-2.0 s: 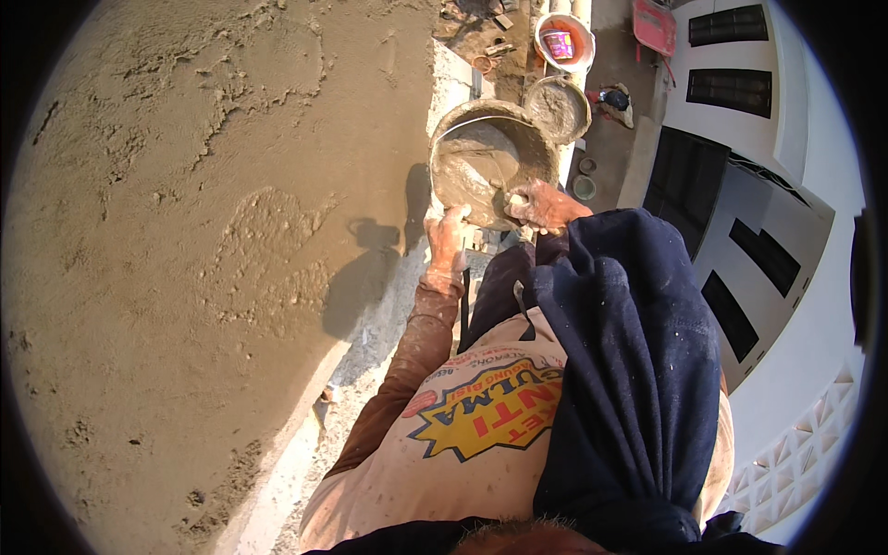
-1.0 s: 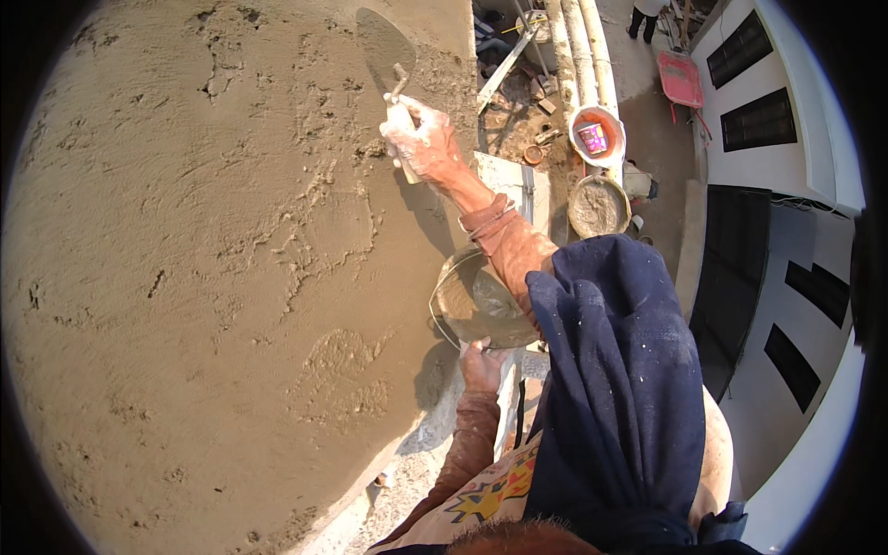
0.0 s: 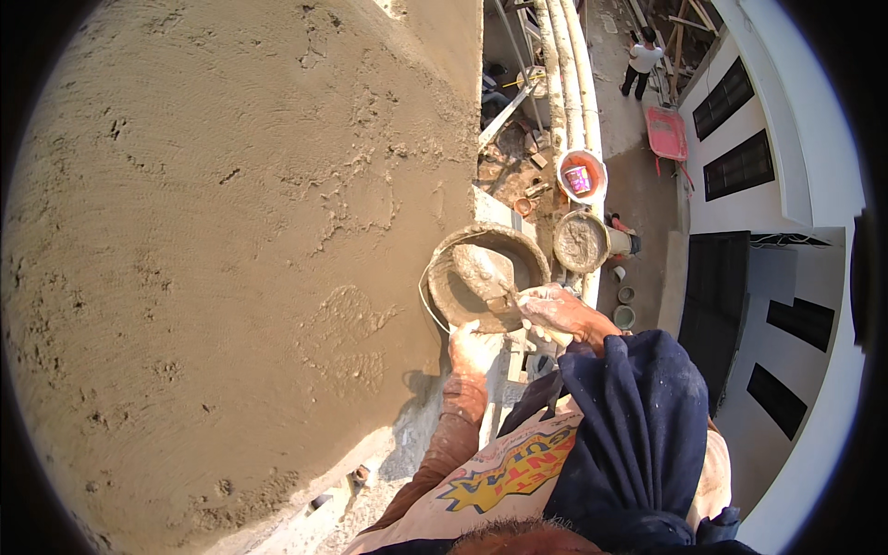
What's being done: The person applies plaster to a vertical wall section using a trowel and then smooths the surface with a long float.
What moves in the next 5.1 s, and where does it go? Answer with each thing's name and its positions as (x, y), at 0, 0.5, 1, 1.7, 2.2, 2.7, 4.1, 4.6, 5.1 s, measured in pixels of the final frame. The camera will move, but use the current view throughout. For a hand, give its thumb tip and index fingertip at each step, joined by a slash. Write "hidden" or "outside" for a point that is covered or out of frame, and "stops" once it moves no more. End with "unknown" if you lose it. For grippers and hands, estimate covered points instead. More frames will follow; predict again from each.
mortar-coated bucket with wire handle: (488, 277) (462, 296) (488, 298) (485, 284) (466, 299) (482, 302) (476, 258) (491, 277) (476, 296)
pointed steel trowel with wooden handle: (494, 284) (497, 65) (499, 296) (484, 284) (498, 44) (494, 303) (493, 267) (494, 294) (507, 160)
left hand: (471, 320)/(483, 318) (471, 336)/(473, 328) (474, 340)/(478, 338) (470, 328)/(479, 324) (471, 342)/(473, 332) (470, 344)/(473, 340) (465, 309)/(464, 301) (478, 321)/(476, 313) (466, 338)/(468, 334)
right hand: (526, 304)/(523, 307) (459, 107)/(468, 104) (539, 305)/(542, 294) (526, 305)/(516, 303) (444, 88)/(459, 76) (545, 312)/(544, 296) (527, 298)/(532, 285) (527, 305)/(532, 310) (506, 237)/(506, 209)

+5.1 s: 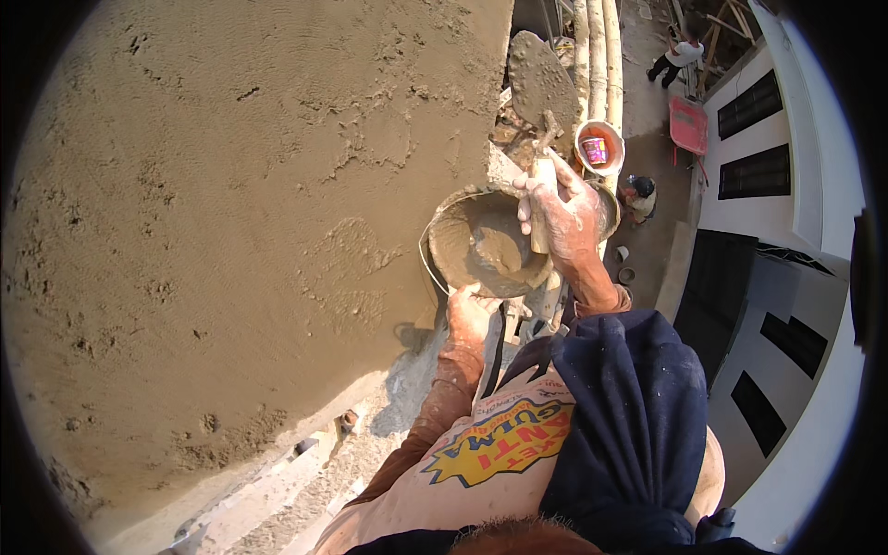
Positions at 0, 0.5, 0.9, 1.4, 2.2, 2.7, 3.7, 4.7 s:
mortar-coated bucket with wire handle: (488, 243) (486, 263) (525, 249) (507, 219) (475, 254) (537, 249) (463, 233) (524, 241)
pointed steel trowel with wooden handle: (542, 104) (506, 185) (535, 258) (507, 236) (477, 146) (534, 266) outside (516, 264)
left hand: (473, 285)/(475, 281) (472, 302)/(477, 296) (502, 288)/(504, 289) (485, 262)/(488, 258) (463, 295)/(467, 291) (506, 290)/(503, 273) (473, 277)/(479, 276) (492, 283)/(495, 276)
right hand: (532, 179)/(534, 154) (537, 259)/(537, 229) (560, 281)/(568, 275) (553, 257)/(547, 261) (499, 238)/(503, 205) (556, 293)/(559, 287) (443, 36)/(466, 20) (544, 285)/(546, 289)

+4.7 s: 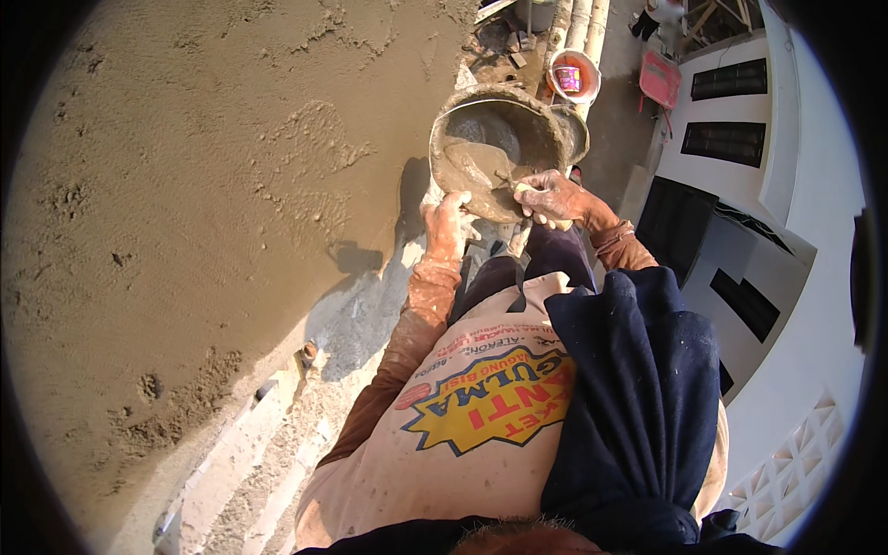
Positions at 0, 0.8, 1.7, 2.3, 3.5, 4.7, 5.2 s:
mortar-coated bucket with wire handle: (497, 151) (449, 152) (507, 161) (463, 115) (474, 152) (445, 146) (434, 155)
pointed steel trowel with wooden handle: (488, 173) outside (504, 185) outside (480, 163) outside (430, 7)
left hand: (462, 194)/(462, 187) (429, 202)/(435, 195) (473, 201)/(467, 177) (432, 163)/(433, 158) (446, 194)/(443, 183) (422, 189)/(422, 184) (417, 205)/(421, 199)
right hand: (520, 197)/(521, 203) (386, 24)/outside (533, 203)/(541, 207) (566, 64)/(538, 54) (524, 184)/(531, 178) outside (466, 128)/(458, 80)

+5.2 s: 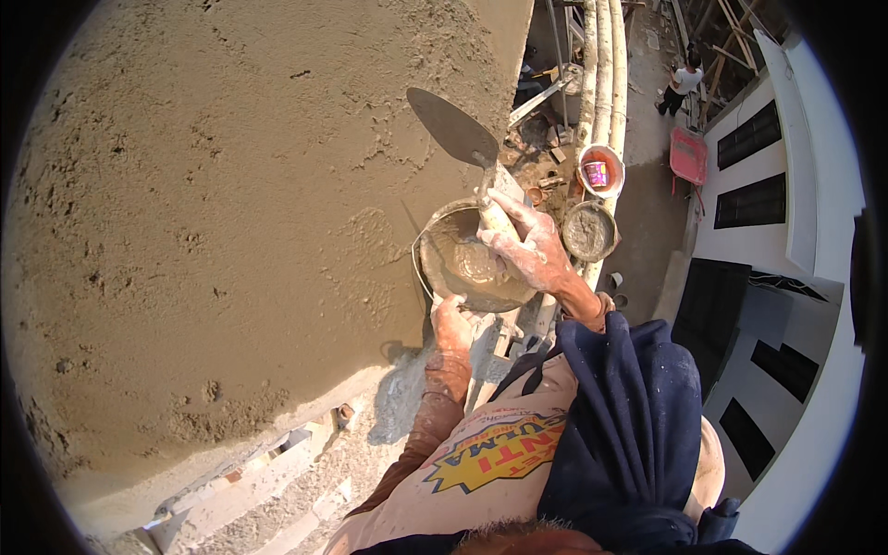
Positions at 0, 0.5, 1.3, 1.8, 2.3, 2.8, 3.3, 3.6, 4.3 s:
mortar-coated bucket with wire handle: (476, 257) (515, 253) (515, 239) (481, 261) (481, 263) (522, 262) (533, 265) (517, 249) (458, 265)
pointed steel trowel with wooden handle: (463, 139) (515, 278) (513, 254) (556, 35) (474, 187) (517, 261) (520, 287) (510, 264) outside
left hand: (459, 298)/(463, 294) (484, 291)/(484, 285) (486, 278)/(486, 271) (468, 297)/(474, 291) (464, 302)/(463, 291) (490, 294)/(488, 281) (500, 297)/(496, 277) (485, 286)/(486, 279) (476, 309)/(482, 303)
right hand: (489, 237)/(486, 198) (546, 286)/(553, 284) (551, 282)/(543, 287) (522, 107)/(533, 84) (510, 271)/(507, 233) (554, 289)/(552, 269) (545, 302)/(543, 309) (551, 291)/(539, 293) (466, 25)/(503, 7)

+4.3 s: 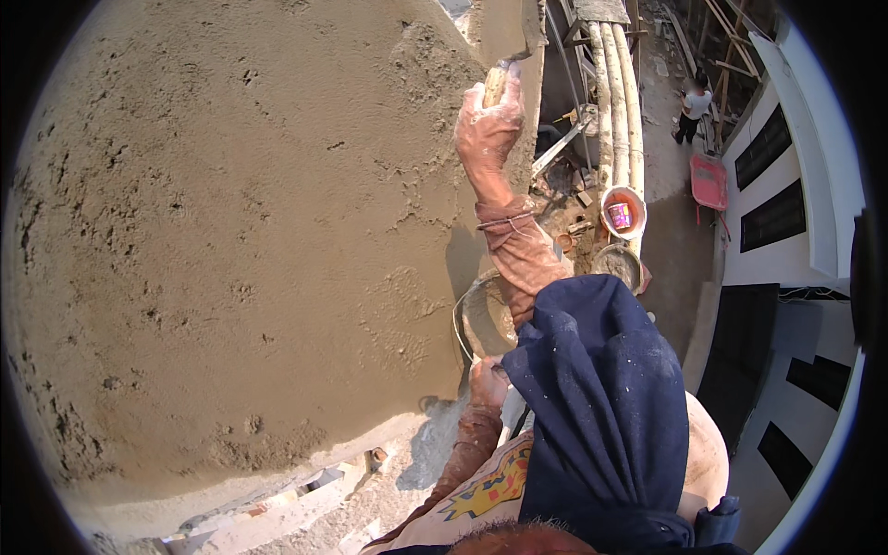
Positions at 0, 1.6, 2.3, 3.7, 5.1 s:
mortar-coated bucket with wire handle: (488, 316) (528, 355) (541, 347) (597, 329) (610, 339)
pointed steel trowel with wooden handle: (505, 39) (614, 313) hidden hidden hidden
left hand: (507, 358)/(513, 352) (514, 394)/(513, 389) (536, 386)/(523, 376) (288, 524)/(261, 532) (283, 519)/(256, 519)
right hand: (473, 93)/(504, 71) (609, 318)/(610, 324) (572, 334)/(569, 343) (607, 310)/(603, 303) (613, 362)/(613, 358)

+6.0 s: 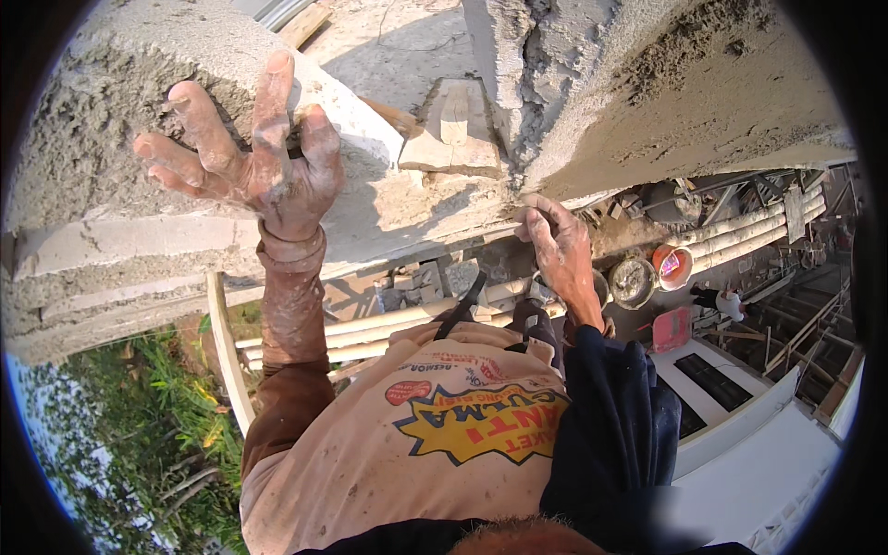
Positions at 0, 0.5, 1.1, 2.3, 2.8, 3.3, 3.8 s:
long wooden plastering float: (455, 125) (429, 98) (441, 129) (701, 38) (663, 97) (716, 29) (589, 153)
left hand: (319, 120)/(300, 80) (326, 103)/(318, 59) (321, 160)/(278, 72) outside outside outside outside
right hand: (532, 216)/(524, 200) (439, 98)/(439, 90) (476, 167)/(489, 127) (810, 98)/(767, 63) (704, 111)/(679, 102) (702, 56)/(725, 79) (582, 172)/(580, 177)

